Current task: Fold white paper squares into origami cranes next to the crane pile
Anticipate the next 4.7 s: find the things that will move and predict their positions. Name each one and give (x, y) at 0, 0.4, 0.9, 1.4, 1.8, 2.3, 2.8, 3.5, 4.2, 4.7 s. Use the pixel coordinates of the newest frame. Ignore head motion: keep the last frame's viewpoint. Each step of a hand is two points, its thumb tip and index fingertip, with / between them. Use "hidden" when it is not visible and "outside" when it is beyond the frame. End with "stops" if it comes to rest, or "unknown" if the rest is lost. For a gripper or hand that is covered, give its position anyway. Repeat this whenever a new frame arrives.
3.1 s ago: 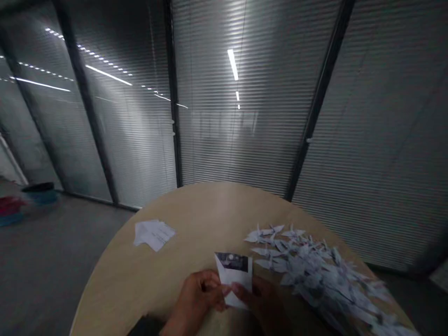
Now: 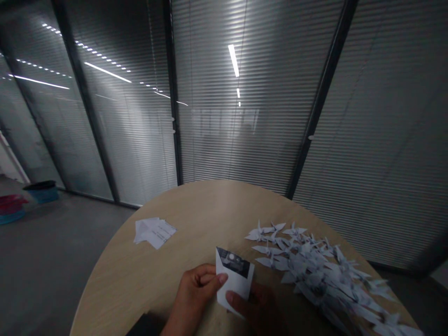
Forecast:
white printed origami paper: (234, 279) (234, 280) (240, 275) (236, 280) (234, 284) (230, 291) (226, 293) (225, 292) (229, 285) (226, 288)
left hand: (230, 275)/(228, 280) (229, 275)/(228, 280) (234, 280)/(232, 290) (227, 272)/(227, 287) (225, 271)/(225, 287) (222, 265)/(223, 281) (217, 262)/(220, 279) (212, 256)/(219, 261) (224, 266)/(229, 271) (220, 264)/(231, 273)
right hand: (224, 291)/(225, 299) (225, 290)/(225, 301) (229, 283)/(229, 293) (227, 289)/(225, 293) (226, 295)/(220, 293) (222, 304)/(217, 299) (221, 310)/(215, 304) (219, 309)/(217, 311) (240, 271)/(237, 271) (242, 284)/(231, 270)

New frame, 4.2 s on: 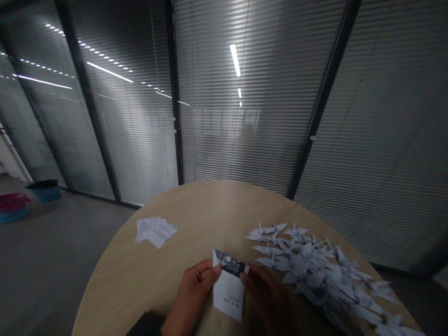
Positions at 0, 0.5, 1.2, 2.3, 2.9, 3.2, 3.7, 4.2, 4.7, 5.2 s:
white printed origami paper: (230, 285) (227, 287) (221, 290) (224, 293) (224, 297) (225, 301) (223, 302) (223, 303) (220, 305) (218, 307)
left hand: (225, 265)/(230, 271) (222, 263)/(232, 272) (217, 259)/(221, 278) (230, 272)/(228, 271) (229, 270)/(228, 264) (225, 264)/(227, 266) (222, 262)/(220, 272) (222, 260)/(224, 275) (221, 261)/(220, 276) (215, 257)/(215, 280)
right hand: (241, 271)/(238, 271) (244, 283)/(232, 270) (240, 299)/(225, 283) (226, 285)/(235, 306) (226, 290)/(233, 310) (228, 291)/(237, 312) (227, 295)/(238, 313) (226, 296)/(237, 313) (224, 300)/(234, 319) (221, 306)/(235, 321)

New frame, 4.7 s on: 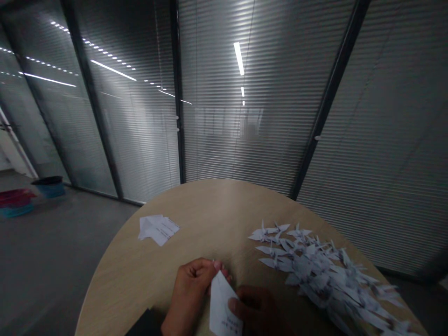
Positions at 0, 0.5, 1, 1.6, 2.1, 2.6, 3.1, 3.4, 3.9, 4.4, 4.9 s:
white printed origami paper: (223, 304) (221, 307) (224, 303) (222, 305) (221, 307) (221, 308) (225, 301) (224, 302) (223, 301) (225, 303) (227, 295)
left hand: (225, 261)/(223, 275) (218, 256)/(218, 279) (223, 259)/(224, 279) (227, 265)/(224, 284) (223, 260)/(223, 278) (223, 261)/(225, 281) (234, 274)/(235, 283) (236, 279)/(231, 297) (238, 277)/(230, 294) (238, 279)/(227, 296) (236, 278)/(230, 284)
right hand: (227, 300)/(237, 319) (224, 305)/(238, 321) (226, 300)/(240, 318) (227, 301)/(238, 324) (225, 305)/(234, 328) (226, 308)/(234, 335) (229, 298)/(234, 324) (227, 298)/(237, 327) (227, 295)/(237, 316) (231, 296)/(236, 316) (236, 285)/(241, 302)

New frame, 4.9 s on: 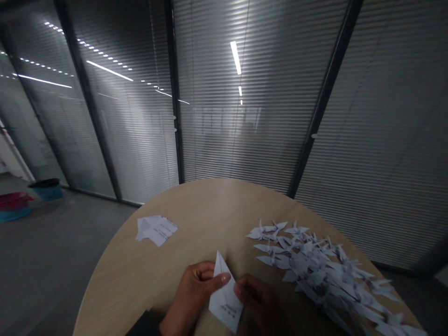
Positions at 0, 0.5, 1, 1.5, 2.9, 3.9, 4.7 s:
white printed origami paper: (225, 293) (228, 292) (229, 295) (233, 302) (224, 290) (229, 271) (231, 276)
left hand: (232, 276)/(227, 282) (235, 282)/(227, 285) (235, 284)/(227, 287) (241, 293)/(229, 293) (229, 268)/(226, 277) (227, 282)/(226, 252) (224, 267)/(227, 258)
right hand: (233, 283)/(239, 299) (233, 287)/(239, 303) (234, 278)/(239, 295) (238, 284)/(237, 295) (236, 280)/(242, 306) (245, 269)/(243, 290) (232, 288)/(234, 267)

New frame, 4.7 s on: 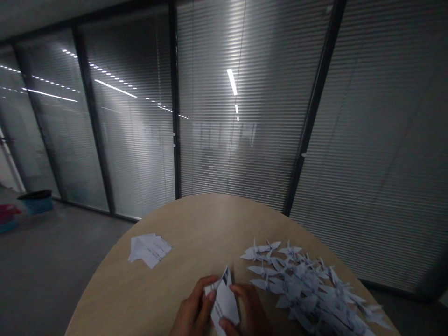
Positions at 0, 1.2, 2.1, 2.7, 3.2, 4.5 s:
white printed origami paper: (224, 302) (222, 295) (224, 298) (223, 306) (216, 312) (218, 326)
left hand: (216, 292)/(219, 282) (218, 290)/(223, 301) (213, 283)/(226, 295) (219, 299)/(225, 289) (222, 301)/(222, 299) (221, 301)/(220, 320)
right hand: (225, 316)/(227, 291) (244, 291)/(240, 294) unknown

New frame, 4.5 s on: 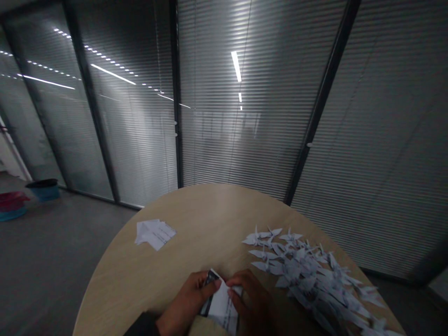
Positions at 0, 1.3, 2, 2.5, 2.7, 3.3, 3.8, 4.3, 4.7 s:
white printed origami paper: (221, 301) (228, 299) (228, 305) (228, 307) (226, 302) (229, 297) (231, 303) (232, 306) (234, 307)
left hand: (224, 279)/(223, 296) (224, 276)/(231, 298) (229, 283)/(226, 298) (227, 281)/(221, 301) (224, 275)/(220, 294) (227, 278)/(224, 284) (229, 280)/(221, 290) (230, 283)/(227, 285) (229, 282)/(231, 286)
right hand: (232, 290)/(226, 289) (236, 280)/(232, 283) (232, 282)/(230, 289) (232, 288)/(230, 292) (233, 288)/(226, 292) (236, 282)/(235, 271) (238, 281)/(236, 280) (235, 284)/(233, 284) (234, 282)/(231, 287)

